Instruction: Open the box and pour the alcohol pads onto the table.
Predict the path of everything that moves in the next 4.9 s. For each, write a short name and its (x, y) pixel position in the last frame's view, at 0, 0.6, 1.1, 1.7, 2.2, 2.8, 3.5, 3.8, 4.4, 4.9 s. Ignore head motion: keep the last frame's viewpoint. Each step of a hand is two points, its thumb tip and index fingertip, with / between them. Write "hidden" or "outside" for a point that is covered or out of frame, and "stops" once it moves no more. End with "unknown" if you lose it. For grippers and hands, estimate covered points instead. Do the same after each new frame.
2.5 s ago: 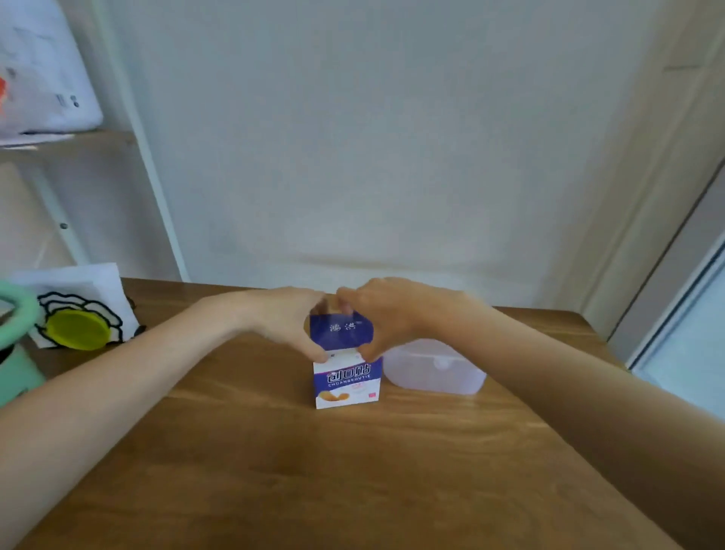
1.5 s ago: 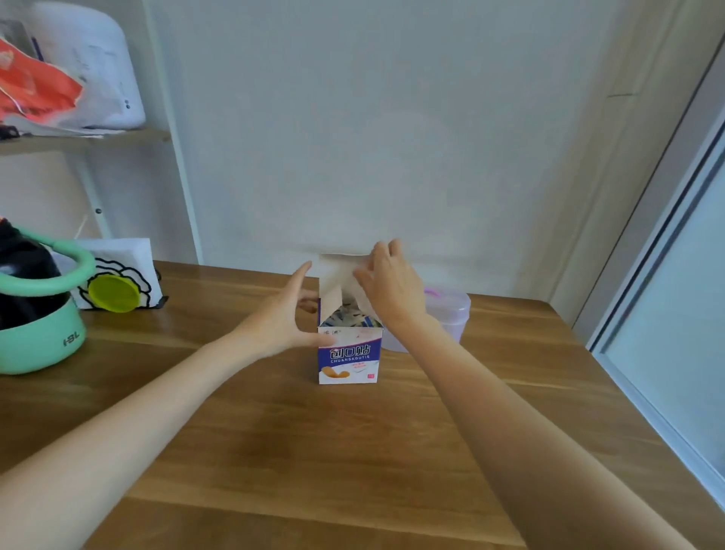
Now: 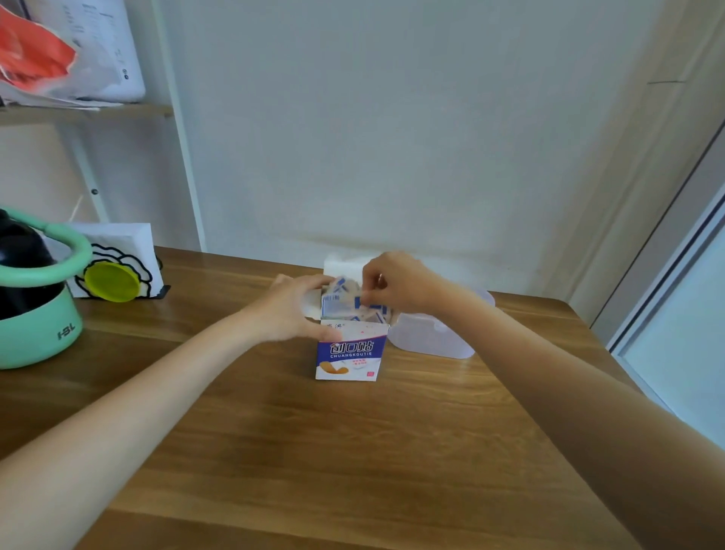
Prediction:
blue and white cardboard box: (350, 344) (335, 323) (315, 319) (314, 318) (304, 298) (341, 286) (343, 286) (355, 289) (355, 282) (323, 273)
large bunch of blue and white pads: (353, 304) (352, 279) (342, 288) (363, 270) (381, 344) (378, 387) stops
small bunch of blue and white pads: hidden hidden hidden hidden hidden (339, 294) (337, 296) (342, 297) (350, 298) (396, 320)
single blue and white pad: hidden hidden hidden hidden (354, 261) (378, 276) (450, 386) (486, 442) stops
left hand: (346, 331)/(338, 279) (338, 296)/(327, 254) (337, 303)/(336, 254) (334, 296)/(323, 244) (321, 290)/(304, 239) (345, 300)/(341, 239) (339, 305)/(340, 246) (348, 330)/(367, 275) (349, 321)/(359, 260) (307, 301)/(313, 242)
right hand: (358, 297)/(365, 298) (358, 249)/(363, 255) (332, 294)/(325, 276) (390, 261)/(397, 269) (413, 331)/(417, 330) (411, 262)/(407, 267) (380, 264)/(391, 288) (318, 346)/(320, 309) (341, 317)/(363, 319) (404, 321)/(401, 298)

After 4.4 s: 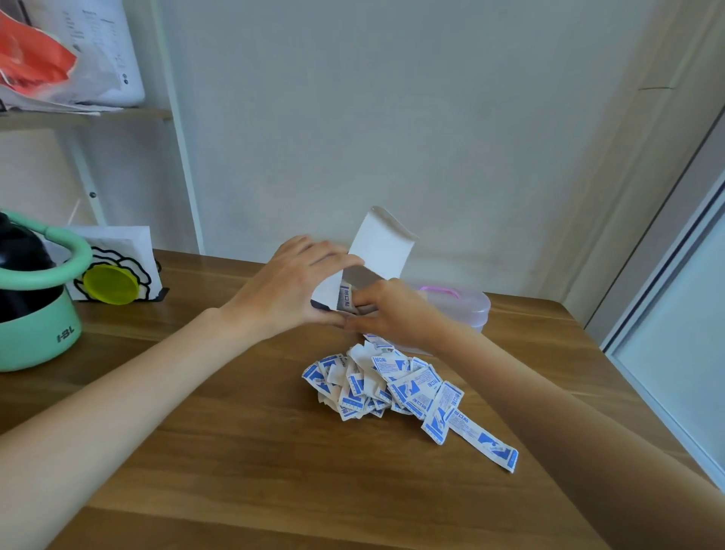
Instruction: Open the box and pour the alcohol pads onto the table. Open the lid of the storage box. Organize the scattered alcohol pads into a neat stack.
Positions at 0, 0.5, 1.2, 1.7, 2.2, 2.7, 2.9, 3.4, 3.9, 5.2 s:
blue and white cardboard box: (353, 284) (322, 275) (322, 306) (319, 299) stops
translucent storage box with hinged lid: (451, 311) (451, 311) (451, 311) (451, 311) (473, 319) (465, 328) (472, 327) (463, 331) (478, 343) (478, 343)
small bunch of blue and white pads: (349, 299) (394, 321) (406, 363) (406, 363) (406, 363) (406, 363) (406, 363) (406, 363) (428, 373) (410, 367)
left hand: (348, 322)/(357, 262) (306, 303)/(312, 244) (320, 293)/(301, 255) (427, 296)/(439, 273) (437, 313)/(451, 293) (430, 335)/(426, 267) (434, 328)/(424, 260) (432, 329)/(419, 272) (438, 389)/(432, 359) (402, 373)/(396, 356)
right hand: (340, 319)/(361, 320) (402, 322)/(399, 299) (405, 272)/(402, 261) (440, 328)/(430, 284) (479, 337)/(480, 330) (475, 315)/(458, 296) (476, 315)/(464, 297) (501, 273)/(494, 283) (467, 442)/(491, 423) (476, 434)/(460, 401)

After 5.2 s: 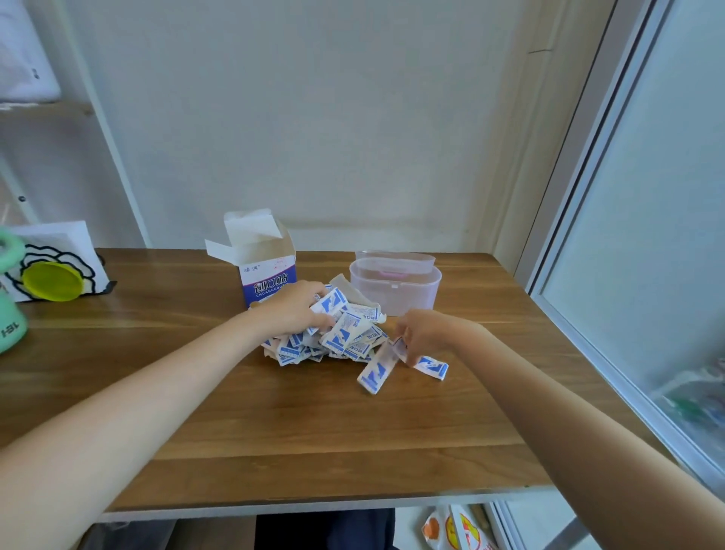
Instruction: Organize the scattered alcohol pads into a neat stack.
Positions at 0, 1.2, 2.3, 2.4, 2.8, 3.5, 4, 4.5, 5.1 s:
stack of blue and white pads: hidden (365, 286) (369, 372) (370, 335) (365, 339) (380, 309) (391, 302) (398, 320) (391, 308)
left hand: (337, 320)/(333, 308) (377, 301)/(376, 296) (371, 348)/(363, 350) (352, 310)/(352, 300) (350, 350)/(344, 327) (347, 336)/(342, 338) (353, 324)/(346, 327) (362, 319)/(362, 319) (333, 315)/(351, 304)
right hand: (408, 364)/(396, 341) (368, 302)/(373, 308) (379, 358)/(369, 352) (384, 344)/(378, 328) (371, 351)/(359, 330) (390, 312)/(392, 317) (388, 311)/(376, 301) (396, 320)/(389, 314) (385, 306)/(370, 300)

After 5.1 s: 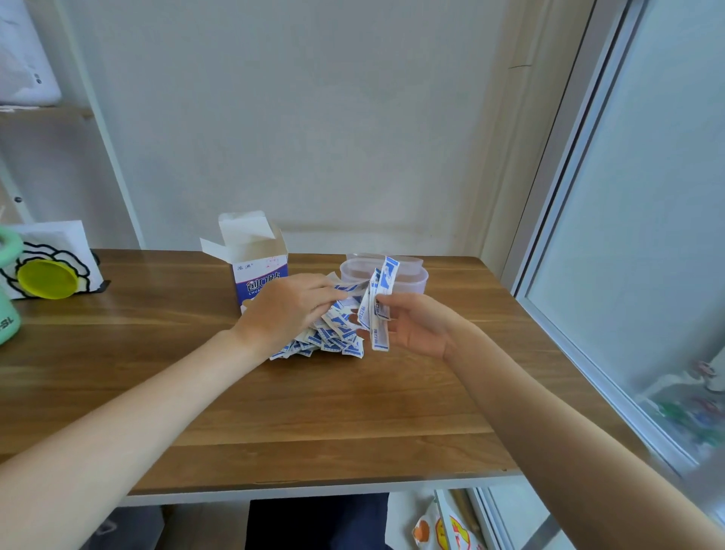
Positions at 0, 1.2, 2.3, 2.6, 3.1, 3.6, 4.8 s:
translucent storage box with hinged lid: (392, 279) (392, 279) (392, 279) (392, 279) (392, 279) (393, 279) (397, 262)
stack of blue and white pads: (378, 304) (390, 339) (406, 340) (406, 322) (382, 277) (391, 305) (400, 296)
left hand: (323, 309)/(340, 300) (395, 339)/(386, 341) (386, 331)/(388, 335) (380, 314)/(379, 326) (374, 266)/(364, 268) (378, 309)/(377, 291) (382, 257)/(390, 256)
right hand: (373, 302)/(358, 296) (406, 336)/(397, 326) (426, 335)/(410, 326) (428, 317)/(413, 313) (403, 266)/(392, 271) (393, 285)/(398, 288) (396, 232)/(396, 245)

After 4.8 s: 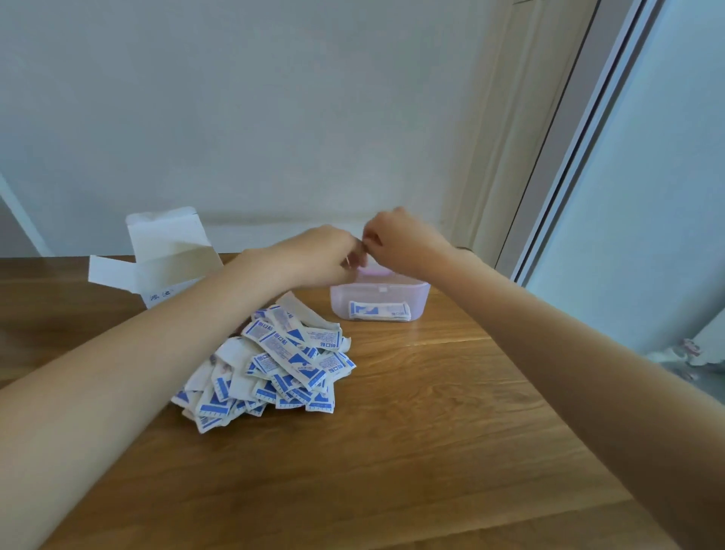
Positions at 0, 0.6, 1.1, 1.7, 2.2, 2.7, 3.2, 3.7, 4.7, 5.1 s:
stack of blue and white pads: hidden (297, 319) (301, 312) (333, 322) (334, 305) (328, 321) (340, 319) (369, 313) (379, 297) (364, 292)
left hand: (355, 268)/(365, 264) (273, 374)/(269, 316) (273, 302)/(262, 251) (319, 342)/(320, 327) (331, 333)/(319, 334) (311, 304)/(295, 305) (315, 316)/(312, 274) (294, 306)/(295, 286) (278, 281)/(286, 275) (311, 296)/(304, 295)
right hand: (372, 233)/(372, 248) (292, 343)/(301, 332) (303, 319)/(304, 332) (357, 303)/(354, 303) (345, 289)/(346, 282) (333, 309)/(331, 305) (332, 306)/(336, 290) (361, 298)/(355, 301) (375, 282)/(370, 275) (357, 272)/(343, 274)

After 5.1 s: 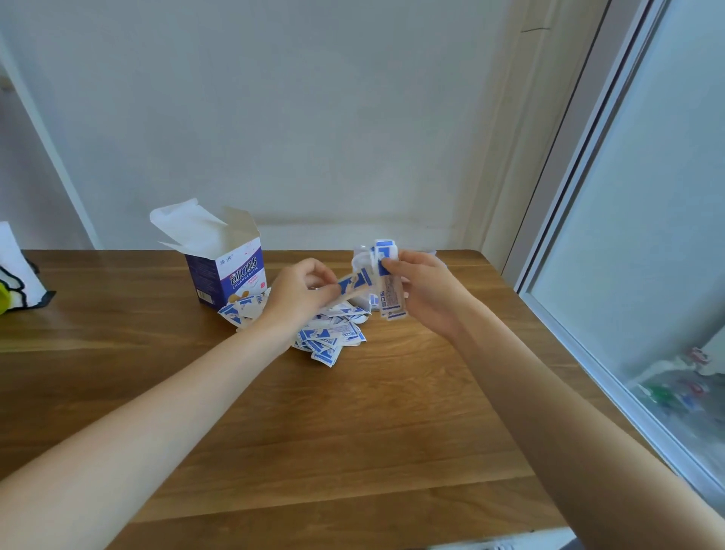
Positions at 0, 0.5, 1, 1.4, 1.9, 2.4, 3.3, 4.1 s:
stack of blue and white pads: (387, 280) (390, 279) (397, 338) (393, 334) (397, 282) (392, 274) (397, 289) (396, 292)
left hand: (341, 282)/(336, 281) (373, 289)/(359, 284) (382, 333)/(377, 337) (371, 321)/(377, 321) (366, 267)/(377, 265) (366, 259)/(372, 258) (389, 274)/(382, 273) (379, 239)/(377, 253)
right hand: (381, 262)/(370, 263) (405, 277)/(392, 258) (413, 340)/(412, 329) (420, 334)/(400, 327) (432, 277)/(421, 270) (417, 263)/(418, 266) (406, 264)/(412, 270) (416, 239)/(419, 246)

